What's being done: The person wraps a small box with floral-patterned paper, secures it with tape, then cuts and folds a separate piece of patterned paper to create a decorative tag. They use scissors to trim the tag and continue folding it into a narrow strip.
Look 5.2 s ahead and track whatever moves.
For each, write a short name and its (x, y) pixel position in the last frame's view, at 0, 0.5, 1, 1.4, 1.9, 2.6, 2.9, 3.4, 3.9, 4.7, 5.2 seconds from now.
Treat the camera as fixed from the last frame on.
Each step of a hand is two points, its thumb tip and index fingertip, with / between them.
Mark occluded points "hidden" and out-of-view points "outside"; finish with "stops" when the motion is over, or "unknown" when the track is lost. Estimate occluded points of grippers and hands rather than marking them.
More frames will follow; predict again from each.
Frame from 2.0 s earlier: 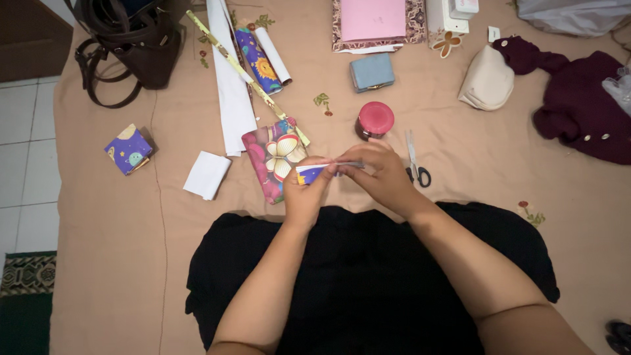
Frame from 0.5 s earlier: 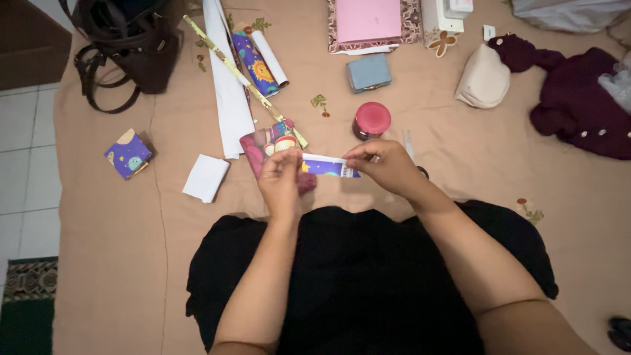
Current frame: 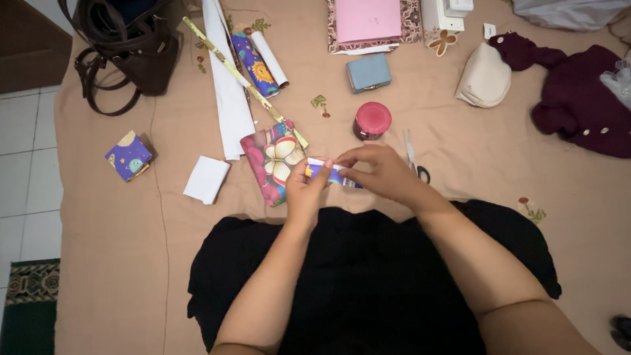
small strip of purple patterned paper: (333, 174) (329, 169) (330, 171) (332, 168) (335, 167) (335, 168) (335, 172) (327, 170) (320, 168) (319, 165) (314, 168)
left hand: (326, 162)/(326, 160) (333, 170)/(324, 157) (336, 172)/(323, 159) (335, 172)/(322, 156) (331, 170)/(325, 160) (327, 167)/(321, 163) (326, 167)/(320, 157) (320, 164)/(319, 162) (317, 161)/(316, 160) (331, 166)/(326, 160) (327, 166)/(320, 164)

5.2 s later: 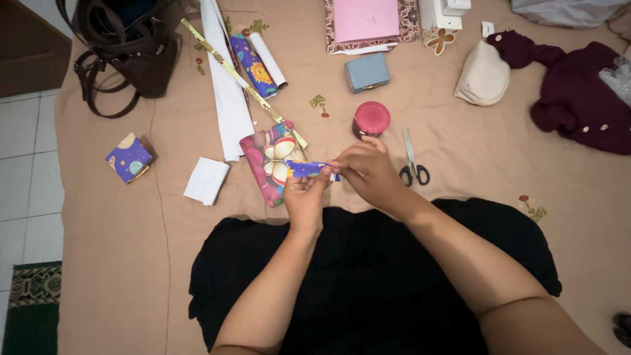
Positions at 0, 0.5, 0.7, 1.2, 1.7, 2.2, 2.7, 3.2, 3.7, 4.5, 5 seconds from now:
small strip of purple patterned paper: (314, 170) (316, 165) (314, 167) (313, 167) (311, 170) (314, 173) (330, 173) stops

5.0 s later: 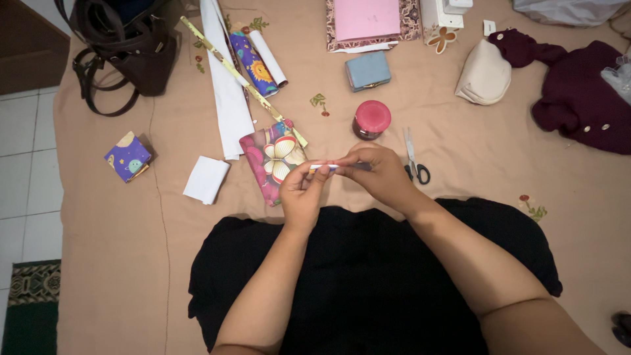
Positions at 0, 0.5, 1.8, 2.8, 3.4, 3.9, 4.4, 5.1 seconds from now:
left hand: (324, 168)/(326, 162) (322, 167)/(325, 164) (325, 163)/(332, 162) (333, 170)/(330, 166) (333, 169)/(327, 161) (312, 162)/(317, 158) (321, 165)/(321, 161) (316, 160)/(316, 160)

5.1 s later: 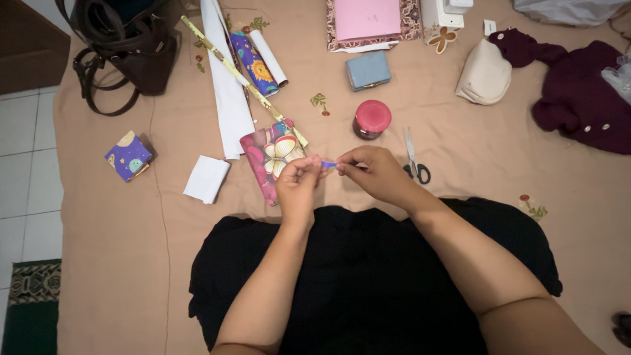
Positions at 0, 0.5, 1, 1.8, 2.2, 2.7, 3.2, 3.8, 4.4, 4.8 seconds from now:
small strip of purple patterned paper: (329, 165) (327, 162) (327, 162) (322, 160) (313, 162) (313, 149) (310, 151) (299, 157) (281, 140) (286, 136)
black-handled scissors: (412, 161) (412, 161) (412, 161) (412, 161) (412, 161) (412, 161) (412, 161) (411, 156) (336, 183) (300, 194)
left hand: (315, 160)/(315, 160) (309, 159)/(310, 154) (329, 165)/(328, 165) (317, 162)/(321, 156) (304, 157)/(312, 158) (313, 164)/(314, 154) (316, 167)/(315, 164) (309, 169)/(309, 166) (298, 164)/(300, 158) (299, 163)/(300, 157)
right hand: (339, 168)/(337, 164) (343, 163)/(341, 163) (338, 170)/(339, 163) (335, 170)/(335, 157) (328, 177)/(331, 171) (332, 172)/(331, 169) (427, 183)/(427, 177) (406, 163)/(418, 163) (355, 174)/(348, 180) (328, 196)/(326, 204)

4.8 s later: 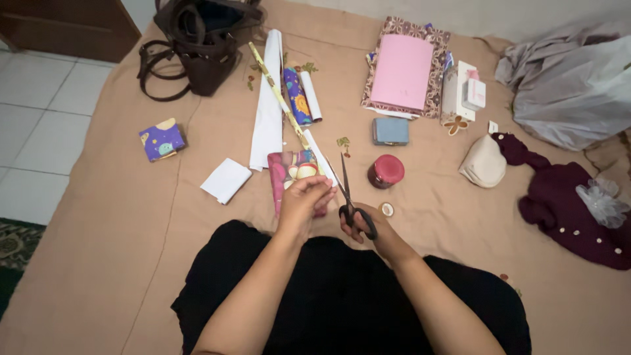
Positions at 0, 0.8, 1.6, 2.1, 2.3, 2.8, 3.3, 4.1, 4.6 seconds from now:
small strip of purple patterned paper: (320, 158) (326, 157) (323, 156) (320, 157) (321, 156) (323, 155) (328, 158) (320, 172) (322, 172)
black-handled scissors: (348, 198) (340, 197) (340, 195) (338, 194) (338, 195) (338, 195) (340, 193) (332, 201) (333, 201)
left hand: (325, 183)/(326, 179) (326, 185)/(327, 181) (327, 185)/(329, 181) (326, 183)/(328, 180) (326, 183)/(328, 180) (326, 183)/(329, 180) (328, 185)/(333, 183) (314, 172)/(316, 170) (315, 172)/(317, 171)
right hand: (356, 213)/(345, 223) (346, 214)/(344, 224) (345, 212)/(345, 222) (344, 213)/(342, 222) (342, 214)/(342, 222) (342, 214)/(345, 224) (344, 213)/(346, 222) (336, 222)/(340, 231) (336, 221)/(338, 230)

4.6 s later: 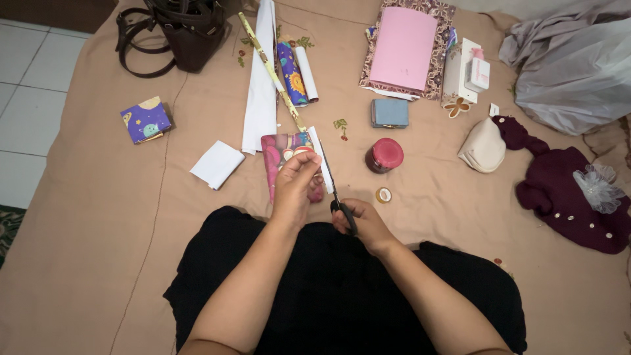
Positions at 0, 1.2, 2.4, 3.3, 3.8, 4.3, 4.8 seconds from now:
small strip of purple patterned paper: (321, 160) (336, 166) (341, 169) (338, 168) (330, 173) (341, 182) (328, 177)
black-handled scissors: (335, 193) (343, 187) (346, 185) (349, 182) (367, 202) (361, 200) (376, 209)
left hand: (314, 159)/(317, 159) (328, 165)/(330, 162) (335, 169)/(336, 168) (331, 167)/(332, 165) (326, 173)/(324, 165) (339, 185)/(338, 180) (338, 185)/(339, 179)
right hand: (336, 212)/(337, 221) (343, 201)/(339, 216) (345, 197)/(338, 212) (345, 194)/(342, 208) (367, 213)/(371, 213) (365, 204)/(366, 205) (369, 190)/(359, 176)

